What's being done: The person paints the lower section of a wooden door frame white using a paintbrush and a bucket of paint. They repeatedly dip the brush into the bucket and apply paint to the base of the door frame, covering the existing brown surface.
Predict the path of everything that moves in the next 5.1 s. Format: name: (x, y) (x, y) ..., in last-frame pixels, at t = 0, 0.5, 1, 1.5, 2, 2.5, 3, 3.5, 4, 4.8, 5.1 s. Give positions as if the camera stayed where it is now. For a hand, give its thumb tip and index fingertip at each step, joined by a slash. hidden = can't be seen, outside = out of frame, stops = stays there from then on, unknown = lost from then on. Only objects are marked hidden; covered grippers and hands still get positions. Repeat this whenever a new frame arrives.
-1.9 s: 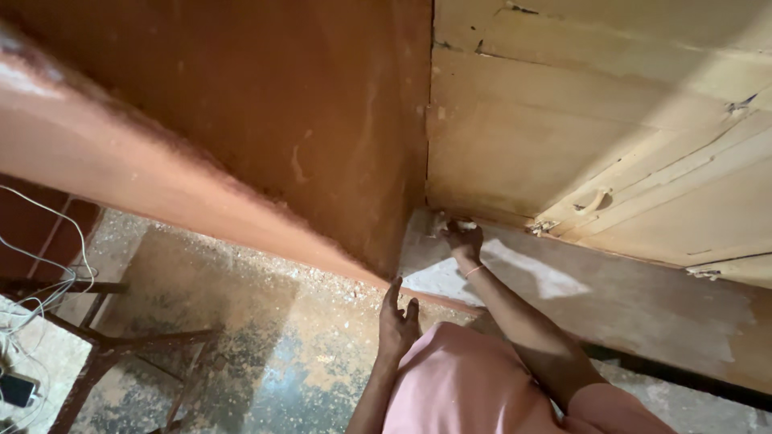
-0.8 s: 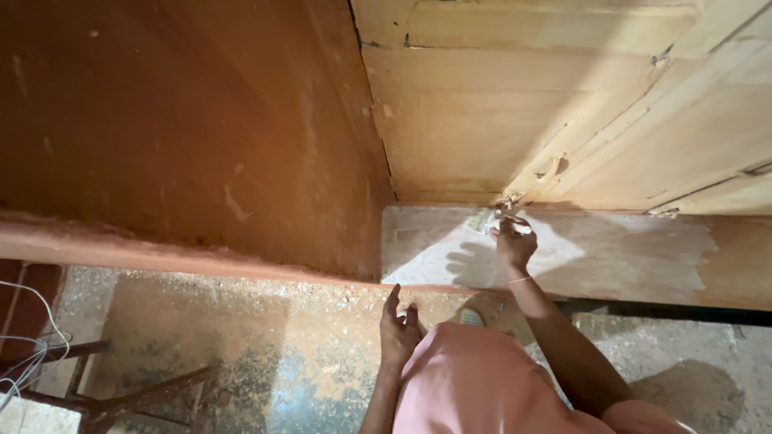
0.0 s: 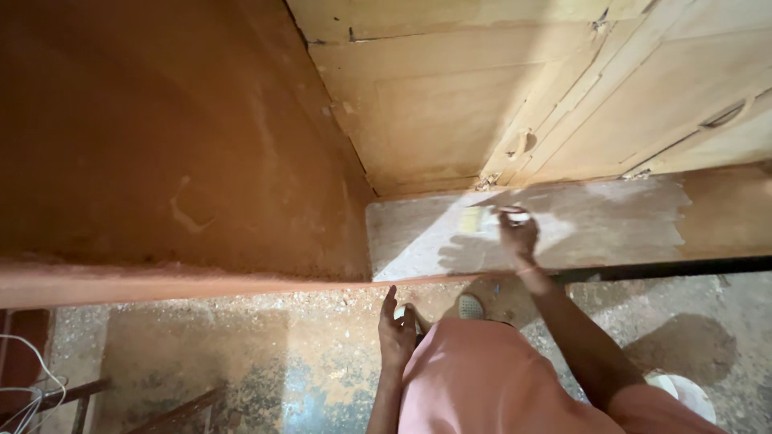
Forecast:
wooden-handled paintbrush: (490, 218) (426, 253) (505, 237) (473, 267) (520, 261) (518, 248) (509, 235) (505, 220) (530, 206) (433, 221) (540, 211)
left hand: (408, 308)/(393, 289) (415, 305)/(399, 285) (423, 305)/(409, 284) (436, 304)/(425, 281) (433, 304)/(424, 282) (443, 305)/(431, 283) (439, 303)/(428, 283) (437, 298)/(426, 276) (429, 293)/(418, 272) (429, 299)/(417, 279) (427, 303)/(416, 282)
right hand: (501, 208)/(503, 206) (424, 260)/(422, 250) (515, 233)/(512, 228) (467, 273)/(463, 257) (520, 262)/(523, 255) (497, 251)/(494, 246) (512, 232)/(514, 226) (486, 228)/(483, 224) (535, 197)/(536, 193) (432, 224)/(430, 220) (545, 205)/(550, 199)

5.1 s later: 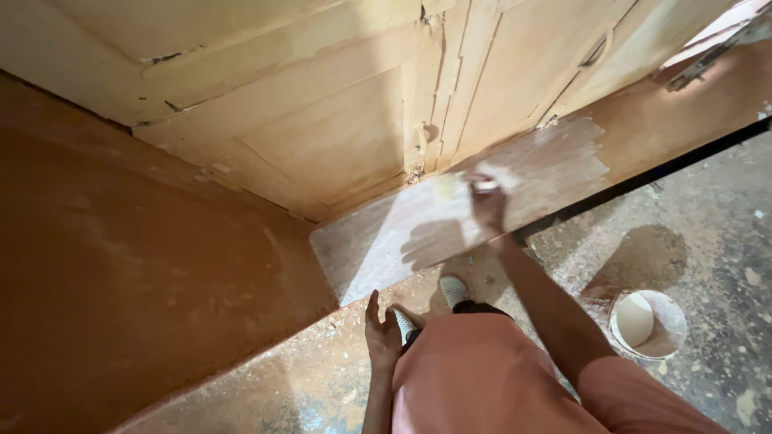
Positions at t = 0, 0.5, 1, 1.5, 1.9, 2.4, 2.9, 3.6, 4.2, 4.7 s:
wooden-handled paintbrush: (467, 186) (415, 222) (422, 223) (443, 243) (394, 270) (518, 222) (427, 281) (402, 308) (633, 357) (618, 338)
left hand: (389, 309)/(374, 293) (388, 311)/(373, 293) (380, 319)/(365, 302) (392, 316)/(371, 300) (388, 317)/(366, 301) (393, 315)/(374, 296) (393, 320)/(377, 299) (390, 333)/(369, 307) (481, 334)/(472, 307) (592, 378)/(583, 343)
right hand: (469, 179)/(472, 171) (413, 232)/(404, 234) (423, 217)/(421, 209) (435, 247)/(422, 243) (394, 269)/(390, 264) (511, 232)/(516, 215) (426, 286)/(424, 280) (409, 326)/(405, 316) (633, 356)/(636, 352) (606, 332)/(609, 331)

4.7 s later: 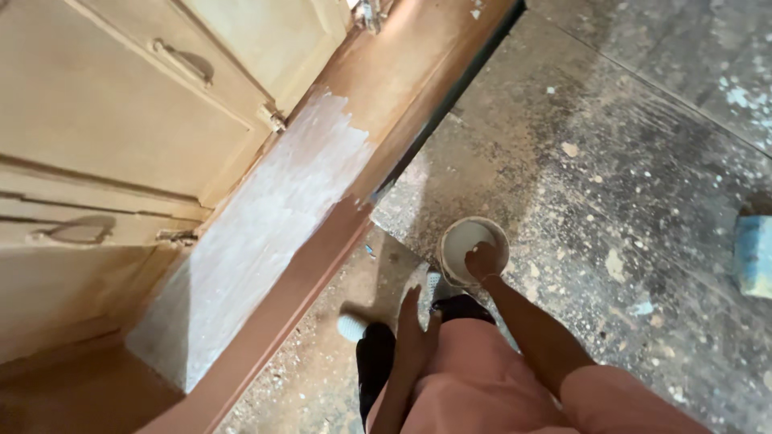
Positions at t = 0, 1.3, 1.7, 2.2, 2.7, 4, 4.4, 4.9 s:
wooden-handled paintbrush: (480, 245) (523, 259) (504, 256) (510, 264) (521, 265) (439, 218) (373, 138) (315, 92)
left hand: (436, 314)/(417, 287) (460, 312)/(450, 271) (460, 311)/(447, 273) (454, 311)/(441, 275) (452, 311)/(441, 274) (352, 299)/(339, 262) (327, 258)/(303, 225) (309, 210)/(275, 192)
right hand: (467, 247)/(471, 244) (536, 260)/(532, 255) (547, 249)/(538, 256) (539, 262)/(533, 259) (535, 267)/(538, 260) (475, 227)/(460, 230) (382, 140)/(384, 134) (322, 100)/(315, 86)

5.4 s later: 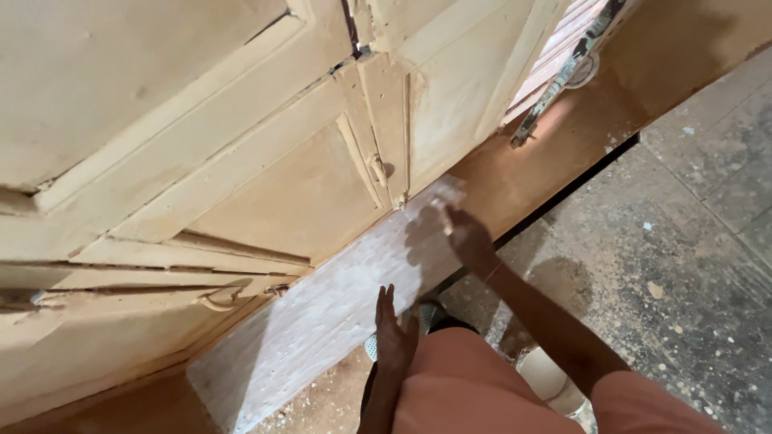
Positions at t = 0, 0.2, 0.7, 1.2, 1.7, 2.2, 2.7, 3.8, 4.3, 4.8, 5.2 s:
wooden-handled paintbrush: (444, 215) (467, 201) (480, 216) (494, 222) (496, 247) (497, 229) (412, 279) (412, 224) (446, 207) (417, 257) (446, 268)
left hand: (414, 315)/(390, 287) (413, 318)/(392, 286) (413, 320)/(393, 288) (418, 316)/(397, 286) (420, 316)/(400, 286) (419, 313)/(398, 285) (392, 310)/(370, 291) (394, 320)/(371, 303) (391, 322)/(366, 307) (399, 337)/(369, 325) (403, 359)/(375, 344)
right hand: (451, 228)/(448, 204) (466, 214)/(465, 198) (478, 235)/(476, 216) (494, 233)/(499, 218) (494, 258)/(500, 241) (494, 236)/(497, 225) (412, 288)/(416, 283) (413, 218)/(420, 225) (436, 222)/(436, 210) (421, 253)/(416, 251) (445, 280)/(444, 263)

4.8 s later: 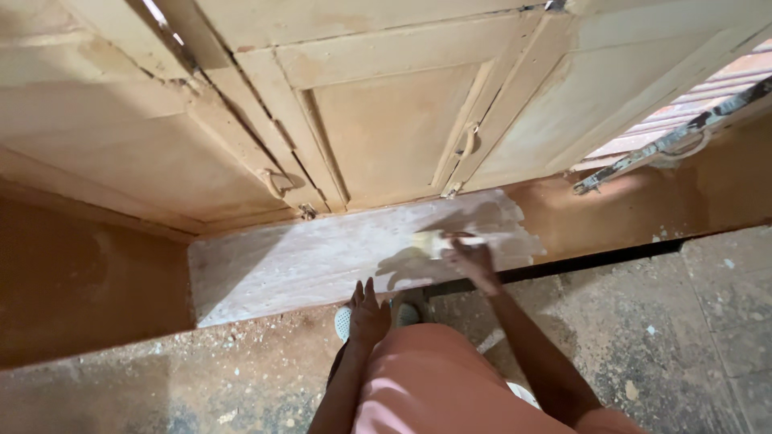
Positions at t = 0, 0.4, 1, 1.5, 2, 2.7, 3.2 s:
wooden-handled paintbrush: (444, 242) (467, 263) (479, 294) outside outside outside outside
small white paint bucket: (522, 394) (522, 394) (522, 394) (522, 394) (522, 394) (472, 408) (362, 421)
left hand: (388, 303)/(367, 279) (381, 325)/(362, 299) (363, 395)/(352, 360) outside/(342, 419) (425, 429)/(424, 421) (483, 406)/(478, 419) outside/(387, 430)
right hand: (450, 240)/(445, 236) (461, 273)/(467, 258) (478, 298)/(479, 290) outside outside outside outside

